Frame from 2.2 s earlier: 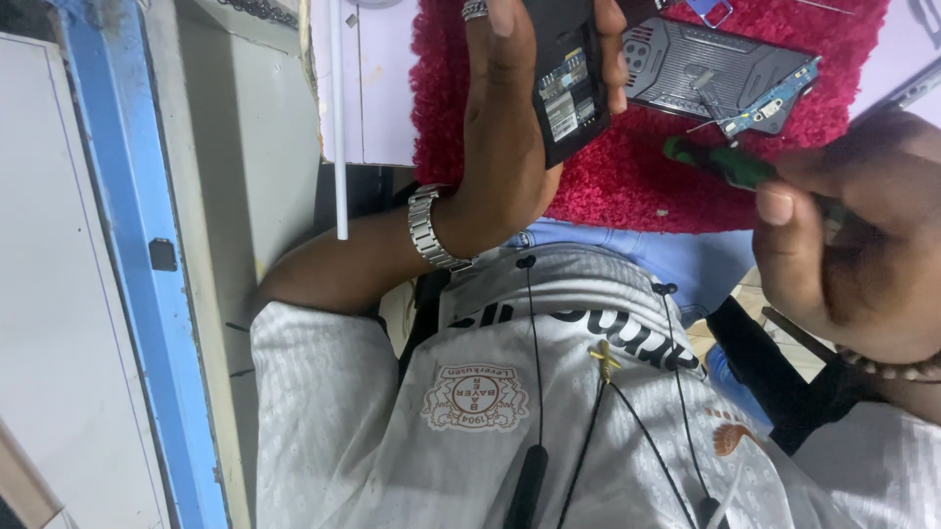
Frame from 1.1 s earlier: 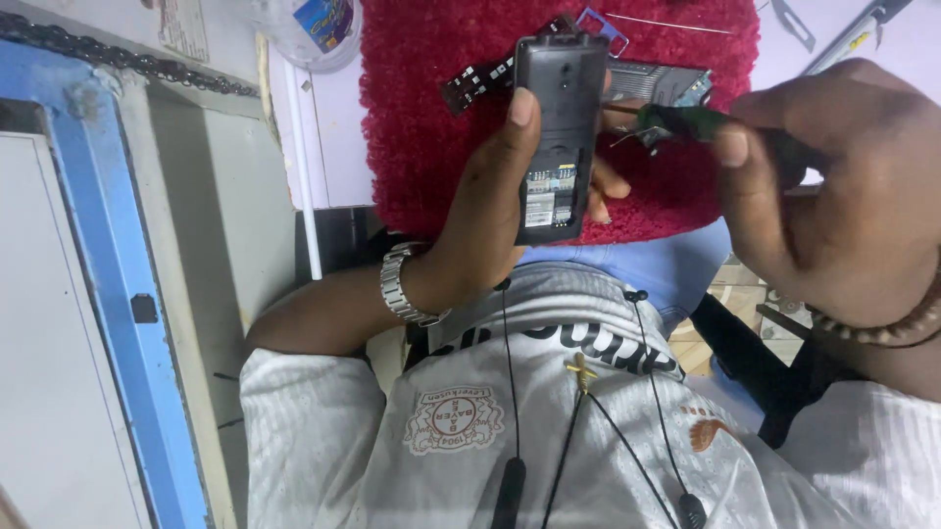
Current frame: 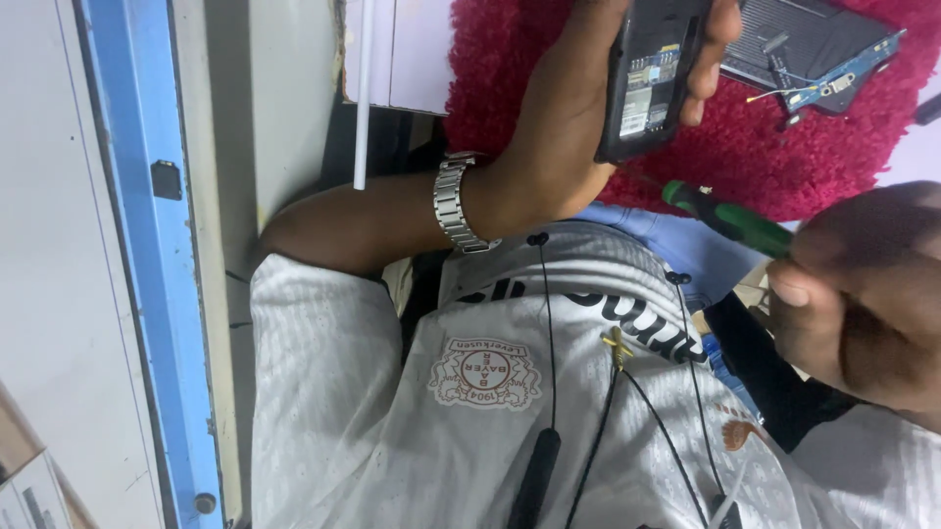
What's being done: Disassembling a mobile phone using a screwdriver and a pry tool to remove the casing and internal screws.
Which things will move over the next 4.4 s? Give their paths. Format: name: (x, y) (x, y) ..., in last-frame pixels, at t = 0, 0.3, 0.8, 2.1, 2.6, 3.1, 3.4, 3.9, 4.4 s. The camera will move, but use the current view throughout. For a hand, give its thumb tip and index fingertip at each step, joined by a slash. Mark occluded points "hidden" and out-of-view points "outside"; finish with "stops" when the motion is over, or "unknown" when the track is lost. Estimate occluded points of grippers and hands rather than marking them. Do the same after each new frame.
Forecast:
black mobile phone: (656, 51) (658, 52) (672, 50) (663, 26) (664, 23) (678, 21) (672, 18) (700, 30) (718, 54)
green and black screwdriver: (723, 217) (728, 219) (696, 226) (705, 222) (712, 226) (720, 217) (730, 227) (913, 117) (890, 78)
left hand: outside/(728, 34) outside/(731, 33) outside/(728, 52) outside outside outside/(725, 41) outside/(721, 34) outside/(767, 9) outside/(796, 3)
right hand: (794, 275)/(803, 272) (785, 272)/(794, 277) (707, 288)/(773, 283) (727, 314)/(760, 246) (744, 298)/(761, 248) (729, 283)/(800, 301) (750, 290)/(795, 268) outside/(933, 192) (869, 101)/(910, 90)

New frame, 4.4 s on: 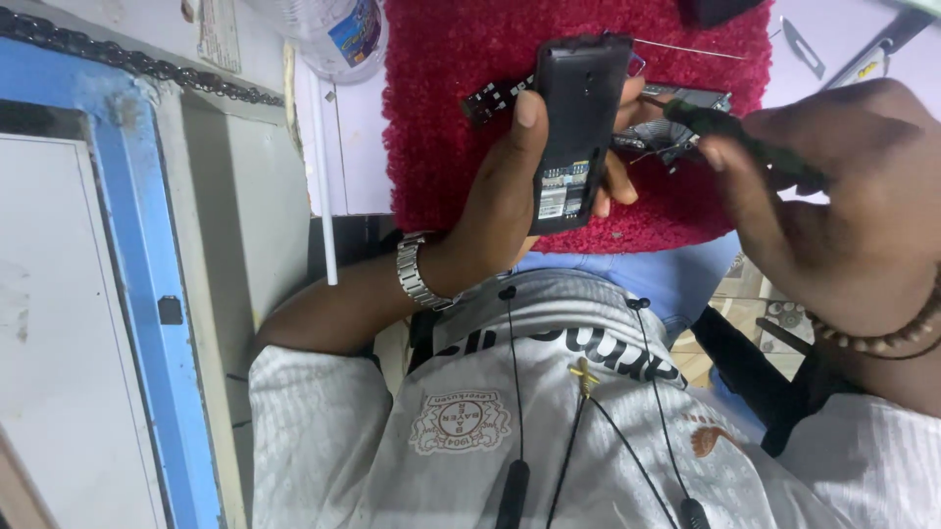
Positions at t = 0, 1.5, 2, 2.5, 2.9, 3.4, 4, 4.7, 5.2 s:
green and black screwdriver: (720, 129) hidden hidden (919, 348) (750, 312) (715, 220) (699, 221) (701, 184) (703, 187)
left hand: (522, 109)/(636, 85) (558, 97)/(654, 84) (548, 92)/(652, 79) (535, 102)/(653, 120) (529, 104)/(634, 84) (493, 92)/(634, 71) (511, 106)/(636, 83) (505, 96)/(627, 73) (504, 95)/(626, 73)

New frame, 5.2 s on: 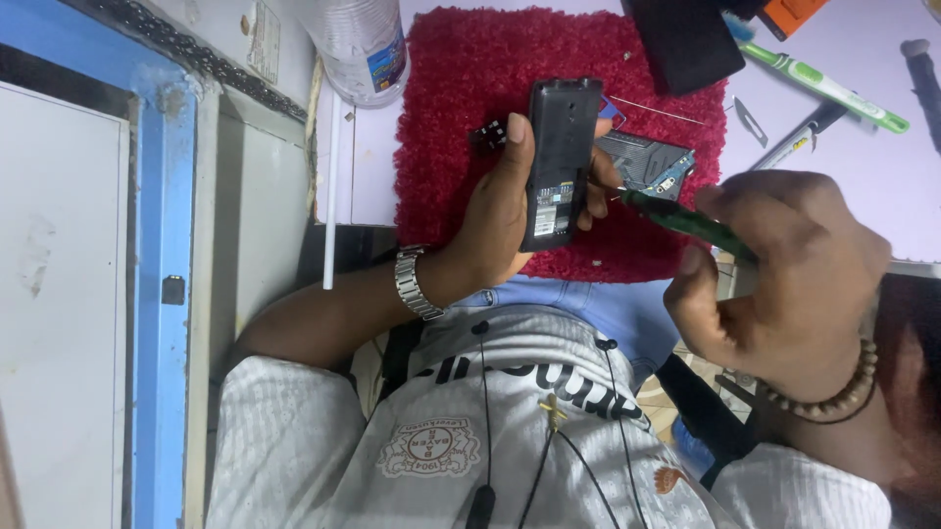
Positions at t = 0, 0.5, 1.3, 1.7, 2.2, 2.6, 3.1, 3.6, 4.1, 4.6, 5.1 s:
green and black screwdriver: (673, 216) (673, 212) (688, 211) (700, 177) (693, 199) (692, 179) (675, 228) (637, 241) (624, 241) stops
left hand: (513, 124)/(611, 122) (512, 122)/(610, 123) (508, 123)/(608, 122) (523, 126)/(621, 126) (527, 124)/(623, 127) (532, 127)/(626, 125) (532, 123)/(625, 122) (525, 133)/(629, 139) (516, 141)/(615, 183) (517, 139)/(618, 167) (515, 140)/(612, 193)
right hand: (694, 241)/(692, 205) (695, 242)/(700, 205) (716, 219)/(715, 208) (717, 188)/(732, 171) (719, 205)/(716, 191) (710, 191)/(714, 177) (700, 256)/(708, 246) (668, 265)/(668, 255) (629, 277)/(687, 270) (627, 285)/(662, 253) (666, 279)/(650, 250)

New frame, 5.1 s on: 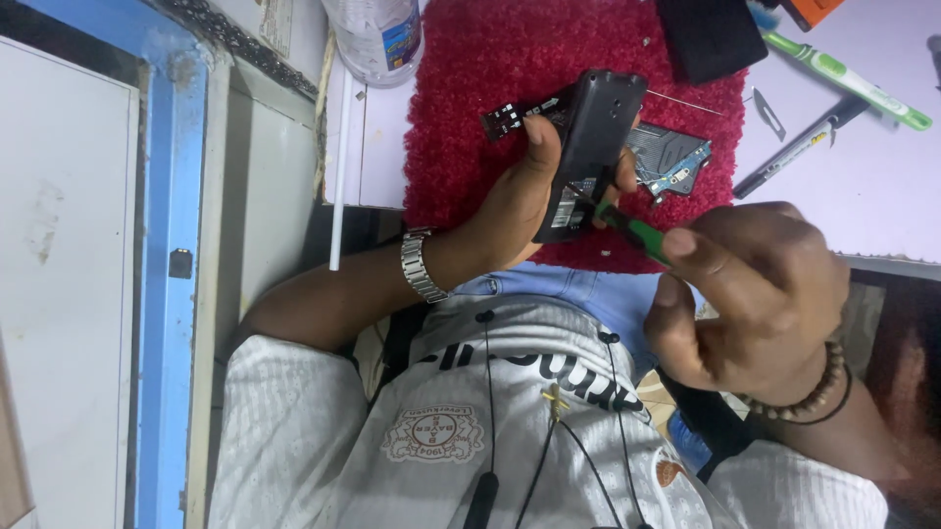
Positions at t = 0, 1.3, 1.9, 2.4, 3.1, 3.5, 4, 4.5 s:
black mobile phone: (591, 154) (586, 152) (587, 152) (593, 156) (603, 167) (609, 169) stops
green and black screwdriver: (641, 235) (663, 227) (728, 174) (778, 180) (781, 174) (780, 175) (748, 177) (754, 178)
left hand: (531, 123)/(627, 183) (528, 120)/(636, 136) (534, 116)/(647, 135) (542, 123)/(656, 135) (559, 132)/(668, 150) (575, 138)/(660, 158) (574, 137)/(656, 154) (581, 138)/(653, 177)
right hand: (679, 271)/(665, 241) (704, 251)/(703, 228) (769, 187)/(793, 161) (837, 205)/(845, 186) (837, 209)/(859, 180) (808, 209)/(823, 231) (757, 221)/(793, 195) (777, 216)/(802, 205)

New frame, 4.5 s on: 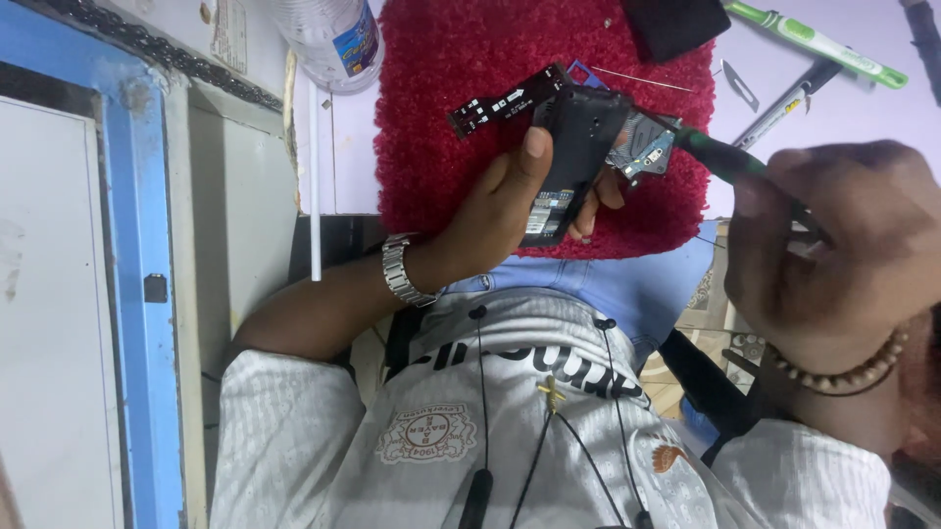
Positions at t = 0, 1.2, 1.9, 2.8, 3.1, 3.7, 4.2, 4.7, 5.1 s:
green and black screwdriver: (720, 157) (725, 157) (732, 155) (685, 173) (725, 181) (699, 176) (701, 189) (712, 195) (703, 184)
left hand: (537, 132)/(621, 164) (533, 126)/(622, 142) (531, 126)/(621, 142) (531, 117)/(631, 135) (546, 140)/(638, 144) (559, 142)/(609, 140) (572, 159)/(606, 209) (570, 158)/(590, 204) (564, 152)/(606, 212)
right hand: (745, 195)/(772, 181) (743, 204)/(767, 175) (772, 185)/(786, 164) (713, 193)/(699, 178) (771, 219)/(778, 223) (737, 215)/(747, 199) (723, 229)/(749, 224) (721, 255)/(773, 193) (731, 229)/(758, 203)

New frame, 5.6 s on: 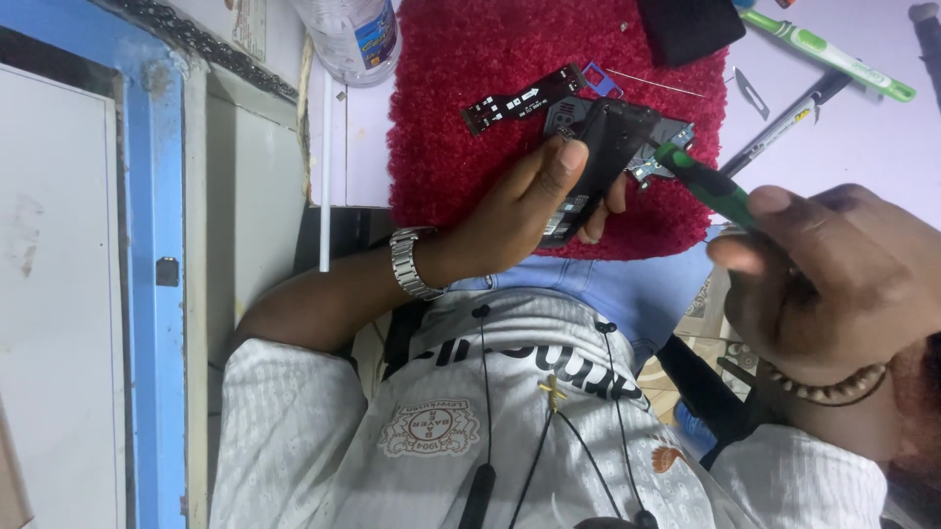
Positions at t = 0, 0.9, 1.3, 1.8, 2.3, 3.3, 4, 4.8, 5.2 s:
black mobile phone: (601, 166) (602, 166) (582, 159) (574, 152) (576, 154) (562, 145) (556, 140) (556, 124) (556, 125)
green and black screwdriver: (713, 188) (725, 192) (756, 192) (690, 170) (785, 124) (725, 90) stops
left hand: (579, 146)/(618, 210) (577, 151)/(564, 199) (551, 126)/(618, 195) (540, 111)/(635, 125) (540, 115)/(642, 129) (530, 134)/(578, 66) (540, 136)/(562, 69) (572, 152)/(557, 121) (573, 155)/(558, 92)
right hand: (731, 244)/(768, 188) (753, 227)/(763, 210) (790, 229)/(825, 219) (707, 203)/(697, 153) (805, 149)/(823, 114) (689, 156)/(694, 145) (602, 233)/(608, 195) (604, 218)/(601, 193) (602, 217)/(603, 195)

